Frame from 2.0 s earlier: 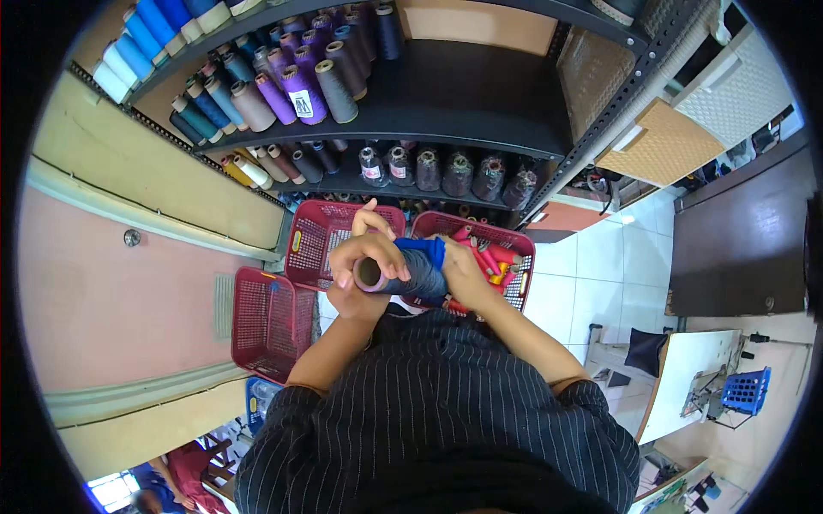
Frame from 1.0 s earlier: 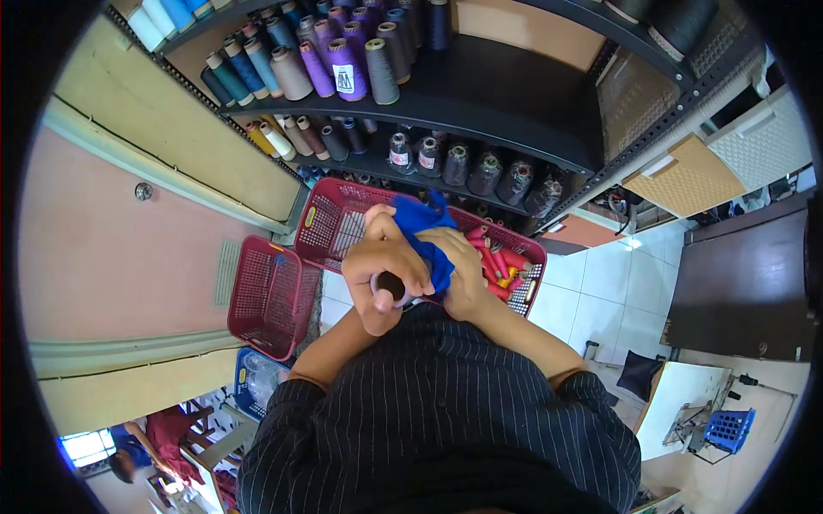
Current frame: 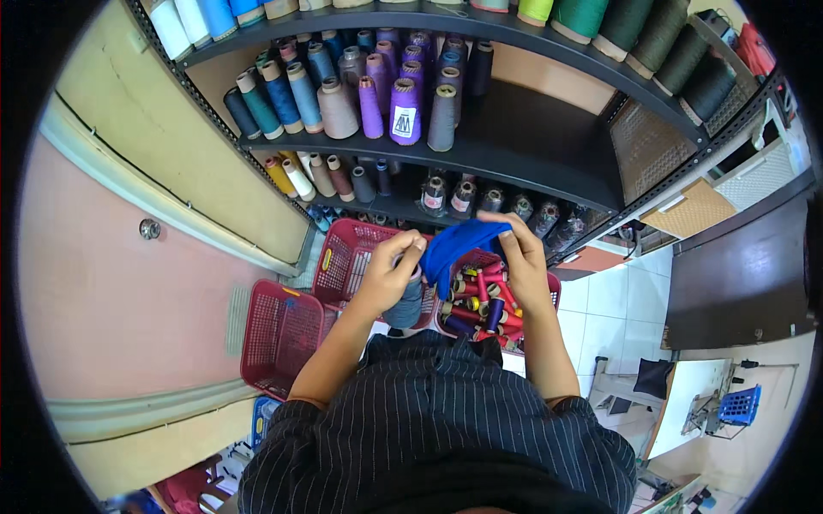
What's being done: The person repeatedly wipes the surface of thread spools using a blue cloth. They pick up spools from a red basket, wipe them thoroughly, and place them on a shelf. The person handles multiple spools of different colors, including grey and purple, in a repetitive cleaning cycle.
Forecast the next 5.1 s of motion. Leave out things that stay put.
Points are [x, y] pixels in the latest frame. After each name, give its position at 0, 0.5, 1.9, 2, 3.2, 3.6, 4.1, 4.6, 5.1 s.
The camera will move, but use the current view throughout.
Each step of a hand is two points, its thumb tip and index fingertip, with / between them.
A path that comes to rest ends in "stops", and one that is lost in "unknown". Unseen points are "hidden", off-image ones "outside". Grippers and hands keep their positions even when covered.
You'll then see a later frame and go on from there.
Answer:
grey thread spool: [405, 301] [373, 304] [341, 308] [345, 311] [565, 328] [582, 332] [604, 319] [605, 345] [528, 452]
blue cloth: [457, 248] [436, 251] [395, 301] [403, 293] [566, 297] [581, 306] [636, 273] [612, 301] [539, 372]
left hand: [425, 244]/[422, 259] [424, 266]/[421, 282] [305, 373]/[331, 349] [307, 381]/[332, 355] [558, 408]/[552, 365] [586, 407]/[572, 375] [547, 349]/[552, 364] [580, 431]/[564, 394] outside/[479, 479]
right hand: [499, 230]/[481, 223] [459, 251]/[454, 226] [405, 255]/[378, 253] [418, 247]/[389, 250] [576, 297]/[526, 280] [586, 310]/[544, 291] [655, 270]/[621, 238] [630, 295]/[595, 277] [560, 370]/[540, 362]

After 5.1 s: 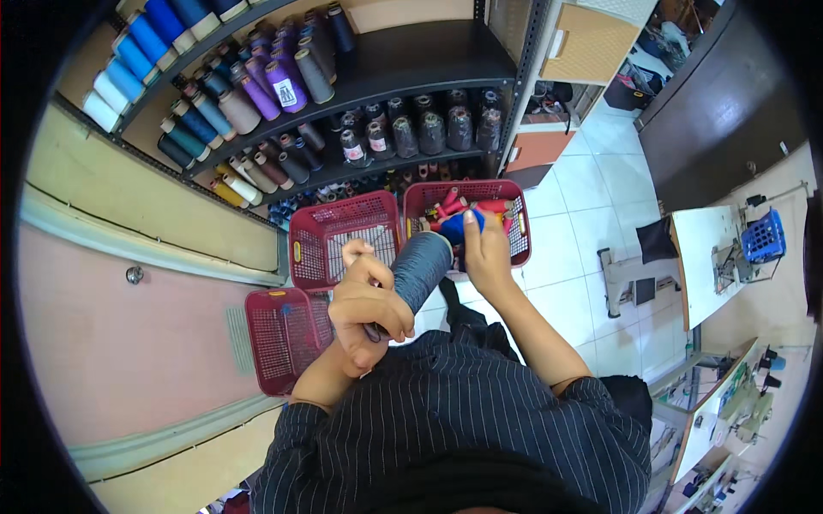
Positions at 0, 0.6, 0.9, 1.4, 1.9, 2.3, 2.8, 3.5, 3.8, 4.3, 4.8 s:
grey thread spool: [414, 275] [424, 420] [510, 401] [618, 287] [604, 271] [492, 185] [362, 142] [355, 132] [382, 115] [370, 79] [377, 80]
blue cloth: [458, 226] [426, 314] [481, 339] [603, 251] [556, 246] [502, 179] [423, 155] [392, 151] [406, 158] [492, 63] [491, 71]
left hand: [372, 364]/[391, 341] [367, 464]/[392, 432] [467, 446]/[476, 414] [592, 316]/[589, 321] [594, 295]/[574, 302] [467, 255]/[469, 253] [348, 147]/[330, 156] [328, 173]/[359, 169] [362, 147]/[378, 155] [349, 104]/[360, 115] [345, 74]/[357, 81]
right hand: [473, 212]/[460, 220] [428, 326]/[418, 328] [492, 359]/[470, 339] [630, 268]/[610, 256] [574, 248]/[553, 238] [518, 167]/[488, 173] [416, 145]/[405, 155] [385, 137]/[376, 147] [394, 145]/[398, 168] [490, 56]/[490, 54] [405, 95]/[396, 72]

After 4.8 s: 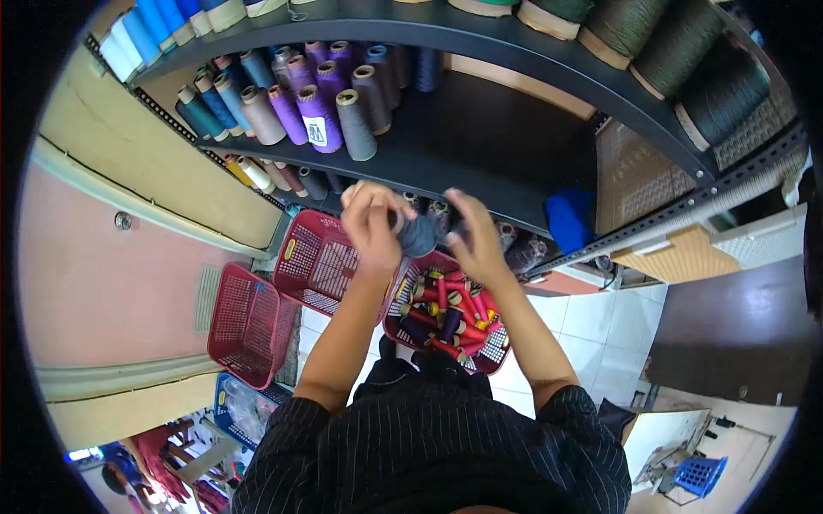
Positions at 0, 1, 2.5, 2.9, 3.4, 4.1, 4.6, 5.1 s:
grey thread spool: [413, 233] [421, 96] [423, 88] stops
indigo thread spool: [450, 324] [450, 324] [450, 324] [450, 324] [450, 324] [450, 324] [449, 329] [467, 291]
left hand: [378, 195]/[392, 206] [419, 122]/[406, 109] [369, 354]/[368, 330] [319, 350]/[319, 335] [397, 345]/[395, 334] [443, 319]/[452, 305] [450, 317]/[444, 314] [465, 295]/[467, 299]
right hand: [448, 236]/[454, 196] [417, 118]/[435, 97] [430, 357]/[447, 346] [452, 408]/[473, 403] [461, 380]/[469, 380] [442, 348]/[433, 348] [460, 358]/[460, 355] [416, 341]/[417, 341]

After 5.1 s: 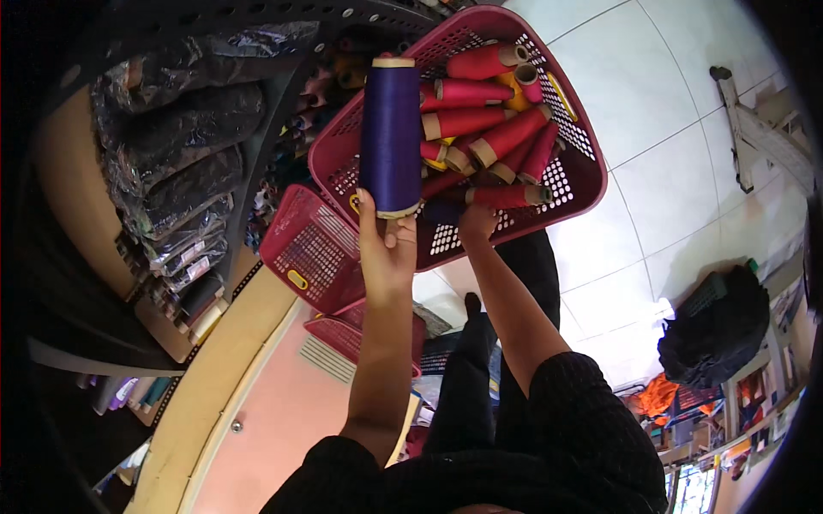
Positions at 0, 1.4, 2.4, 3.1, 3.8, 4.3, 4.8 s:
dark purple thread spool: [444, 212] [583, 283] [210, 498] [219, 505] outside outside hidden
indigo thread spool: [390, 137] [453, 163] [453, 163] [453, 163] hidden hidden hidden
left hand: [354, 194]/[375, 185] [427, 205]/[440, 203] [210, 493]/[203, 477] [211, 503]/[206, 492] outside outside unknown
right hand: [470, 212]/[475, 207] [651, 178]/[581, 114] unknown

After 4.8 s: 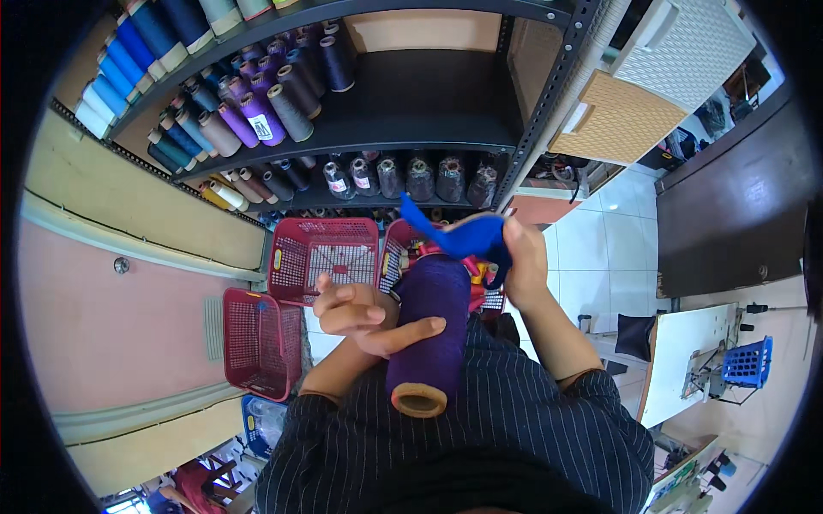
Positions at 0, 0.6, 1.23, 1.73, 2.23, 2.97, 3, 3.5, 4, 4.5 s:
blue cloth: [465, 238] [485, 210] [409, 240] [399, 263] [316, 309] [302, 291] [300, 294] [287, 306] [311, 296] [295, 320]
dark purple thread spool: [428, 332] [420, 241] [410, 318] [390, 331] [289, 361] [282, 337] [281, 340] [243, 315] [275, 341] [255, 333]
left hand: [436, 311]/[423, 326] [391, 279]/[340, 218] [438, 384]/[403, 316] [413, 399]/[386, 330] [301, 400]/[284, 351] [265, 326]/[300, 294] [267, 335]/[306, 299] [213, 305]/[260, 254] [253, 325]/[300, 298] [247, 329]/[274, 287]
right hand: [496, 223]/[457, 239] [500, 193]/[473, 196] [442, 219]/[425, 239] [424, 249]/[401, 262] [330, 306]/[317, 304] [324, 283]/[325, 254] [319, 284]/[322, 254] [319, 293]/[319, 286] [327, 282]/[358, 236] [332, 306]/[329, 281]

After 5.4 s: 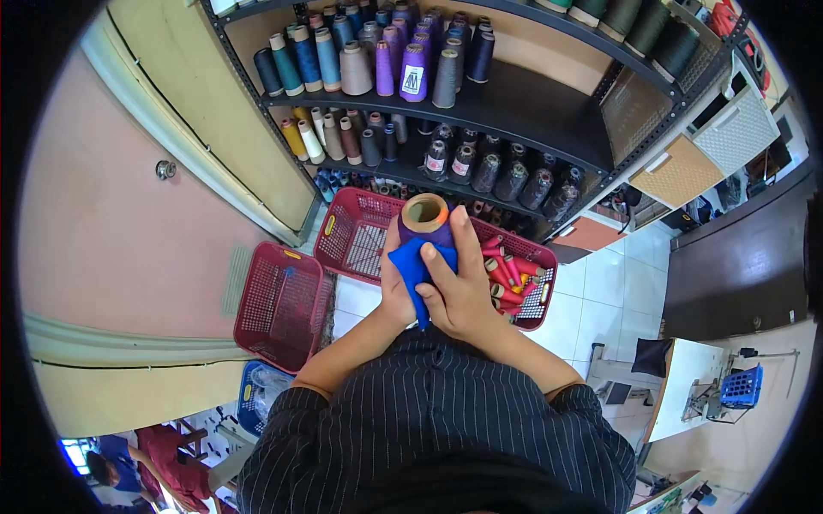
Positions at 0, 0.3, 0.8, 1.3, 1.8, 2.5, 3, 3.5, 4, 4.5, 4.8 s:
blue cloth: [419, 269] [436, 257] [484, 247] [456, 261] [436, 275] [551, 206] [500, 224] [570, 228] [581, 244] [560, 227] [517, 229]
dark purple thread spool: [426, 238] [408, 246] [419, 255] [415, 293] [451, 293] [503, 240] [538, 243] [533, 227] [547, 283] [546, 270] [538, 272]
left hand: [404, 252]/[418, 210] [393, 254]/[400, 209] [382, 231]/[411, 201] [396, 325]/[387, 262] [428, 290]/[437, 253] [487, 211]/[420, 180] [527, 260]/[441, 212] [552, 252]/[515, 198] [554, 323]/[553, 282] [527, 339]/[508, 283] [516, 345]/[502, 286]
right hand: [417, 286]/[415, 242] [434, 260]/[437, 211] [504, 238]/[487, 205] [465, 241]/[427, 247] [464, 253]/[434, 239] [597, 200]/[568, 172] [518, 225]/[496, 240] [563, 255]/[553, 208] [614, 262]/[546, 234] [591, 228]/[553, 218] [542, 230]/[502, 236]

